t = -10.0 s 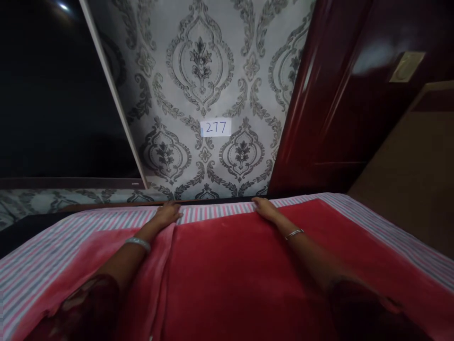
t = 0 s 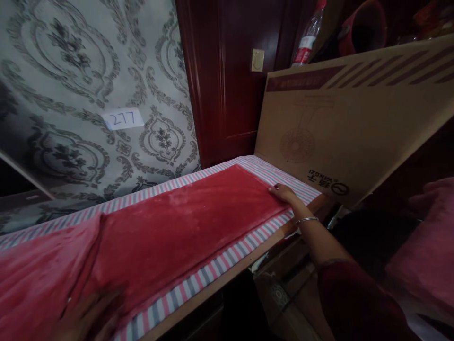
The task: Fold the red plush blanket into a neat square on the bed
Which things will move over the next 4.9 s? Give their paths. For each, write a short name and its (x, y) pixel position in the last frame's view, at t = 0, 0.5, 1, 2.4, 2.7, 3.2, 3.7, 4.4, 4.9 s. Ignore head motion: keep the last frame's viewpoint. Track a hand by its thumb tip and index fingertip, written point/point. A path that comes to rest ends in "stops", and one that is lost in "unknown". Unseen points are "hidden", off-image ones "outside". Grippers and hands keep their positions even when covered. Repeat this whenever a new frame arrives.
red plush blanket: (160, 237) (166, 234) (185, 231) (192, 222) (187, 221) (179, 222) (177, 219) (174, 223) (167, 225)
right hand: (269, 189)/(273, 189) (248, 173)/(251, 172) (236, 167)/(240, 168) (239, 168)/(241, 169) (239, 165)/(244, 171) (258, 180)/(260, 181) (270, 187)/(275, 192) (286, 190)/(288, 198) (289, 194)/(291, 199)

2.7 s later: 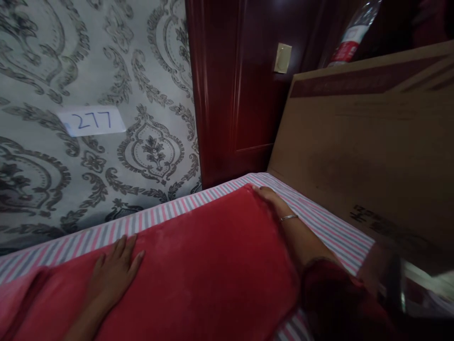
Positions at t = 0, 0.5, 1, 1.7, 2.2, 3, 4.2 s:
red plush blanket: (177, 275) (162, 288) (157, 292) (144, 326) (130, 332) (137, 317) outside
left hand: (138, 253)/(133, 237) (140, 248)/(137, 233) (152, 262)/(154, 236) outside outside outside/(258, 317) outside
right hand: (252, 187)/(257, 194) (279, 211)/(281, 212) (299, 227)/(305, 232) (331, 240)/(333, 251) (334, 245)/(338, 253) (293, 272)/(290, 248) outside

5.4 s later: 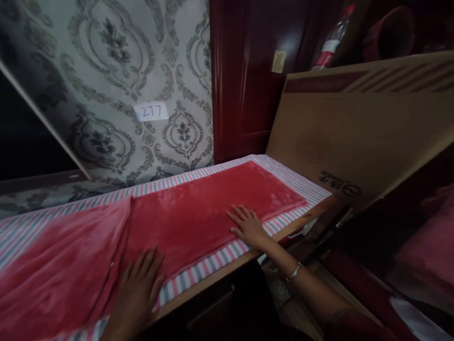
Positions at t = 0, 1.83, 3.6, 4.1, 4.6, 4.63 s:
red plush blanket: (170, 227) (191, 207) (204, 199) (200, 197) (204, 194) (204, 195)
left hand: (159, 277)/(164, 259) (168, 211)/(165, 203) unknown
right hand: (231, 229)/(228, 213) (261, 170)/(263, 171) (253, 162)/(254, 165) (255, 162)/(257, 167) (281, 185)/(284, 190) (281, 186)/(285, 190)

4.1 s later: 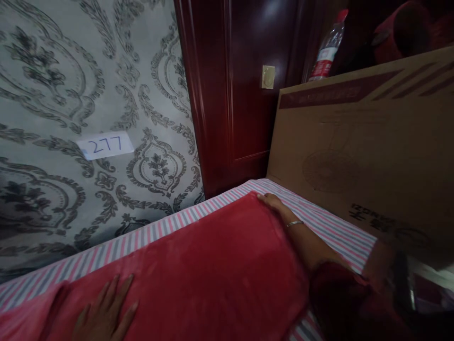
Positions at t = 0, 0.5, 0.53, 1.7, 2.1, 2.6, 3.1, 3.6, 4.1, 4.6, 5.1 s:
red plush blanket: (174, 284) (164, 327) (163, 334) outside stops
left hand: (132, 306)/(131, 275) (133, 294)/(132, 272) (133, 293)/(132, 271) outside outside outside outside outside (177, 293)/(169, 265) (162, 274)/(156, 255) (144, 284)/(135, 267)
right hand: (257, 194)/(262, 199) (300, 229)/(305, 234) (301, 230)/(306, 234) unknown

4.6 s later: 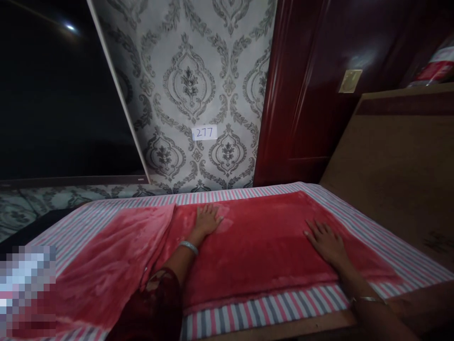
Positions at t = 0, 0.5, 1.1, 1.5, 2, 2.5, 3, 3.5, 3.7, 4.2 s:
left hand: (222, 217)/(218, 207) (214, 217)/(207, 208) (193, 241)/(189, 227) (217, 256)/(216, 236) (200, 252)/(199, 238) (209, 236)/(210, 239) (207, 235)/(209, 240) (203, 229)/(206, 224) (224, 238)/(224, 221) (227, 239)/(227, 224)
right hand: (306, 233)/(306, 222) (307, 233)/(306, 221) (306, 231)/(307, 221) (306, 231)/(307, 221) (306, 231)/(307, 221) (307, 231)/(307, 221) (307, 232)/(307, 221) (306, 230)/(307, 221) (305, 230)/(306, 219) (348, 228)/(349, 219)

